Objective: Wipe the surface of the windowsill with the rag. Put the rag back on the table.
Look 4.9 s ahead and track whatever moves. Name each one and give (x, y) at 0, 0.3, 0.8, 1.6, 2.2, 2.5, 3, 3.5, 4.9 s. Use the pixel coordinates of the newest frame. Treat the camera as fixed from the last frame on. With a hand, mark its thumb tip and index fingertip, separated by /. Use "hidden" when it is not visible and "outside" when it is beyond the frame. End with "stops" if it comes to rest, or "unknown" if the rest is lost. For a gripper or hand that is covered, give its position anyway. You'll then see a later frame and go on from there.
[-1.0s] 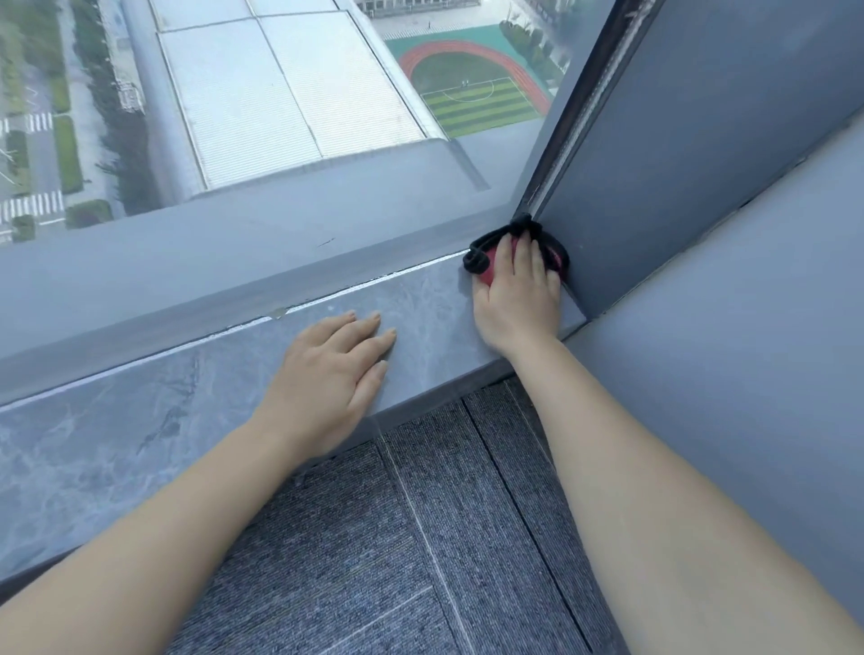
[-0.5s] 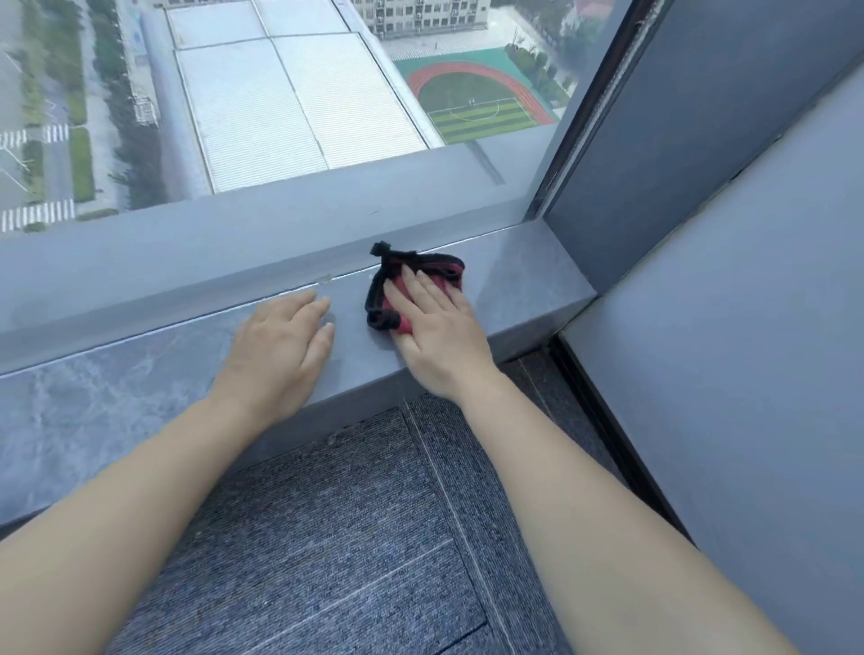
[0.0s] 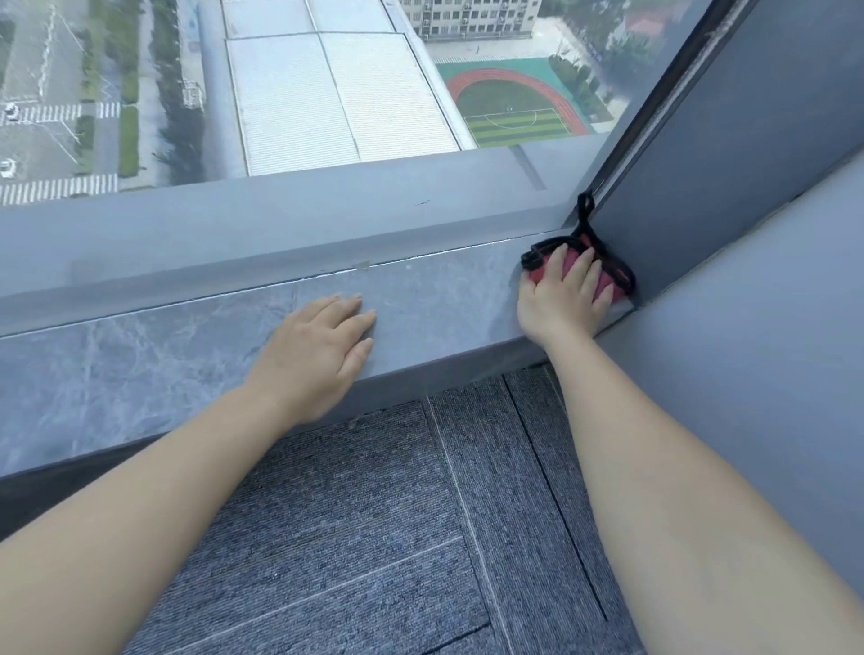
pink rag with black trim: (576, 267) (512, 266) (299, 329) hidden hidden hidden hidden hidden hidden
left hand: (372, 337)/(370, 307) (314, 358)/(315, 330) (152, 430)/(157, 385) unknown
right hand: (527, 271)/(566, 246) (461, 281)/(497, 246) (251, 367)/(268, 306) unknown

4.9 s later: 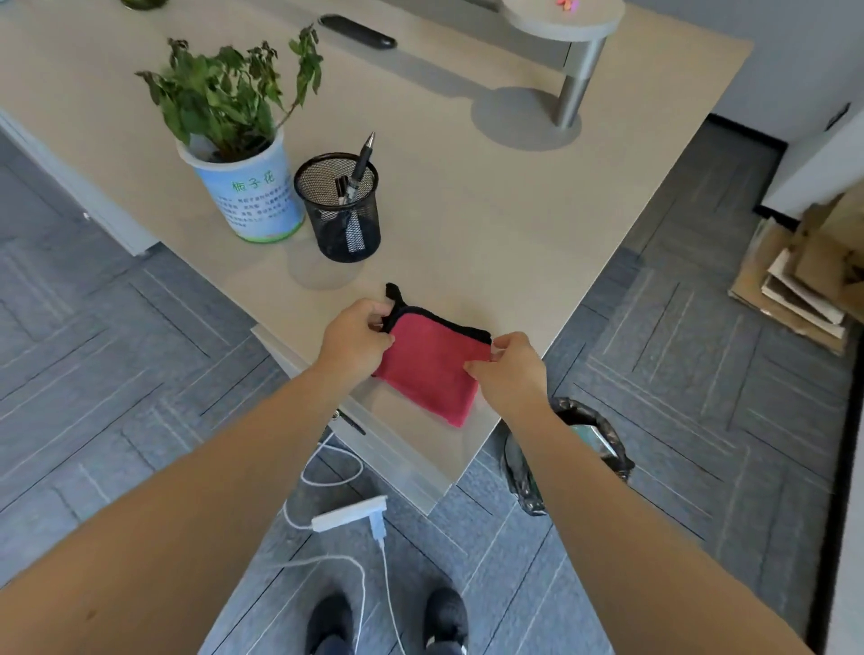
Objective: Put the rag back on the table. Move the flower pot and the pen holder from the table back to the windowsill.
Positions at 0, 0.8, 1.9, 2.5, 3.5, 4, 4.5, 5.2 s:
light blue flower pot with plant: (248, 182) (248, 182) (287, 173) outside hidden hidden hidden outside
black mesh pen holder: (342, 209) (342, 209) (419, 204) hidden hidden hidden hidden hidden
left hand: (389, 335)/(390, 309) (261, 205)/(196, 152) (277, 189)/(257, 111) unknown
right hand: (469, 362)/(489, 345) (312, 242)/(397, 200) (366, 232)/(438, 197) unknown

